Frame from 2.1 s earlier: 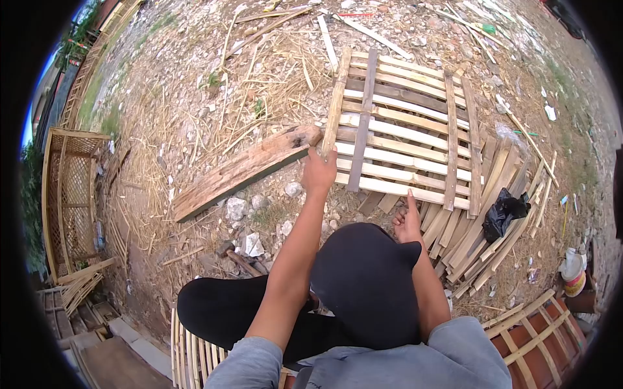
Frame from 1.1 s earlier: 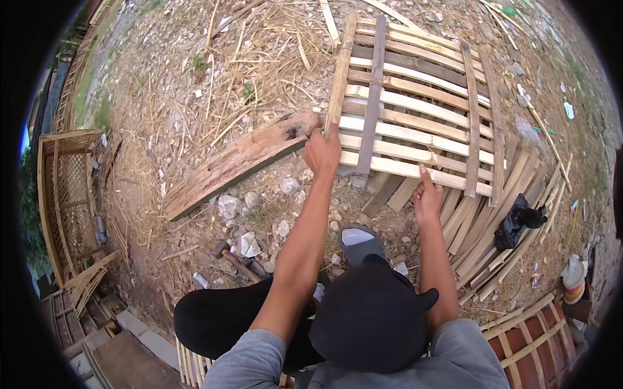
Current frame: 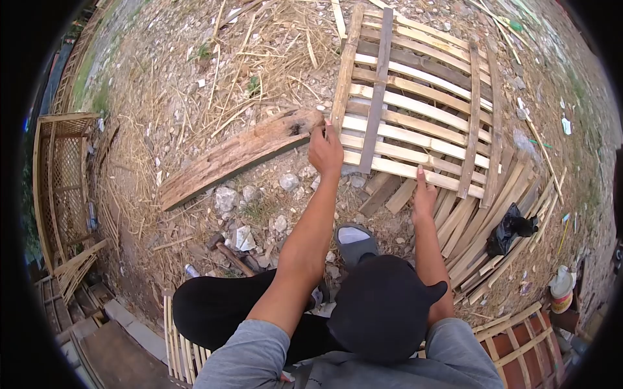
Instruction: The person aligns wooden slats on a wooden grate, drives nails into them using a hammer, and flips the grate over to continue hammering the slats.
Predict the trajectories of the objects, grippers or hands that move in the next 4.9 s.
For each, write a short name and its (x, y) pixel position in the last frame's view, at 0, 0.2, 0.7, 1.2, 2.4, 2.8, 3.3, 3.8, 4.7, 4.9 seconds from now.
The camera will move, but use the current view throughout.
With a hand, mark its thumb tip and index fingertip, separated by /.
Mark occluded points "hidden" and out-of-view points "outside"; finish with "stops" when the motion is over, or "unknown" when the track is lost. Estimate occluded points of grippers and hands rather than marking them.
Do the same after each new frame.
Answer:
right hand: (420, 168)/(416, 180) (419, 170)/(413, 178) (361, 175)/(379, 159) (357, 175)/(374, 154) (356, 172)/(374, 149) (356, 161)/(366, 135) (361, 159)/(368, 135) (358, 156)/(368, 133) (360, 155)/(367, 135) (363, 148)/(367, 133)

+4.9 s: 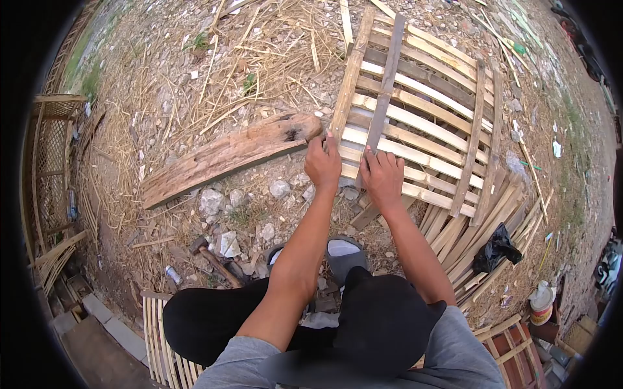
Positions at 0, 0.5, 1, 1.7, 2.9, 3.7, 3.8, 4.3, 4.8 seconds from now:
left hand: (330, 134)/(324, 141) (330, 134)/(325, 139) (341, 150)/(331, 137) (357, 181)/(355, 167) (392, 231)/(398, 224) (399, 249)/(402, 243) (403, 246)/(404, 240) (331, 175)/(342, 191) (261, 206)/(276, 214)
right hand: (363, 162)/(369, 148) (366, 161)/(368, 148) (368, 162)/(372, 148) (393, 160)/(398, 147) (435, 211)/(399, 195) (441, 235)/(403, 214) (440, 237)/(403, 216) (410, 282)/(402, 275) (379, 292)/(379, 285)

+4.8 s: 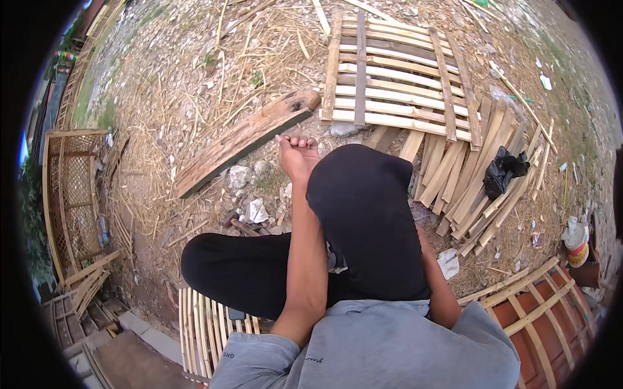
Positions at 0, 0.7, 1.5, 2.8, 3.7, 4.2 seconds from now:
hammer with wooden handle: (239, 226) (239, 226) (239, 226) (412, 111) (403, 141) (399, 142)
left hand: (275, 136)/(287, 139) (191, 290)/(192, 284) (237, 242)/(239, 245) (394, 128)/(394, 123) (364, 100)/(360, 98) (360, 103)/(358, 102)
right hand: (399, 229)/(399, 224) (315, 200)/(313, 192) (346, 189)/(347, 182) (404, 117)/(400, 116) (398, 152)/(402, 155) (395, 151)/(402, 153)

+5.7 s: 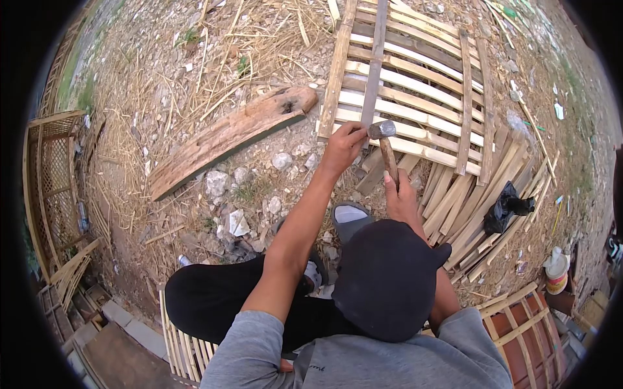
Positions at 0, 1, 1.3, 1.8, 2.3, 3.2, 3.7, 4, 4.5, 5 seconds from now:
left hand: (367, 138)/(369, 131) (365, 137)/(365, 131) (364, 137)/(365, 130) (366, 139)/(366, 133) (364, 137)/(363, 132) (363, 133)/(362, 130) (362, 126)/(358, 123) (357, 124)/(351, 122) (362, 135)/(364, 127) (378, 139)/(385, 131)

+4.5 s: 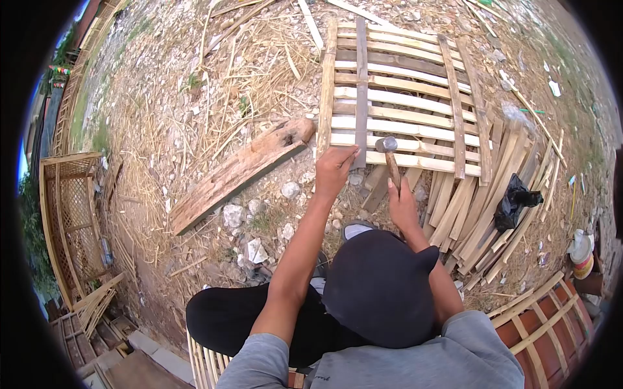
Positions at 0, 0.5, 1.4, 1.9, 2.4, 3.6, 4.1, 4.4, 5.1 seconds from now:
hammer with wooden handle: (391, 163) (392, 163) (393, 164) (392, 164) (392, 164) (392, 163) (389, 160) (390, 150) (392, 153)
left hand: (355, 156)/(355, 148) (371, 157)/(376, 149) (366, 151)/(372, 142) (366, 154)/(371, 145) (359, 146)/(357, 141) (344, 154)/(342, 153) (279, 249)/(278, 243) (243, 313)/(238, 305) (257, 305)/(254, 299)
right hand: (390, 183)/(396, 184) (391, 183)/(398, 181) (391, 183)/(398, 183) (392, 184)/(398, 184) (391, 184)/(397, 183) (391, 185)/(398, 185) (388, 182)/(393, 183) (388, 186)/(397, 185) (392, 195)/(401, 191)

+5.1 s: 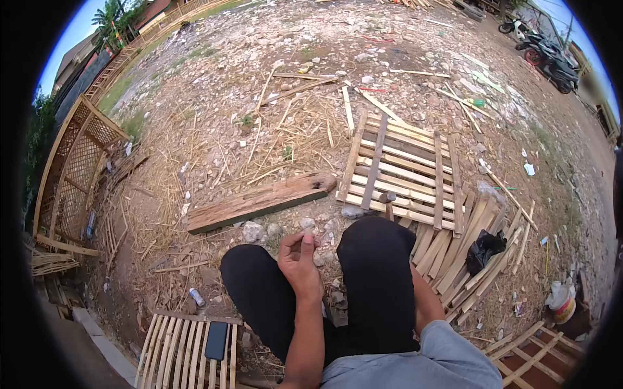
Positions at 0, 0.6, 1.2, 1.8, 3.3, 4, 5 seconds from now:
left hand: (306, 235)/(303, 233) (308, 233)/(306, 232) (324, 236)/(323, 236) (314, 237)/(311, 236) (374, 208)/(368, 207) (374, 209)/(367, 206) (330, 211)/(327, 210)
right hand: (386, 236)/(393, 237) (384, 244)/(393, 238) (386, 252)/(399, 245) (390, 246)/(400, 240) (385, 245)/(391, 240) stops

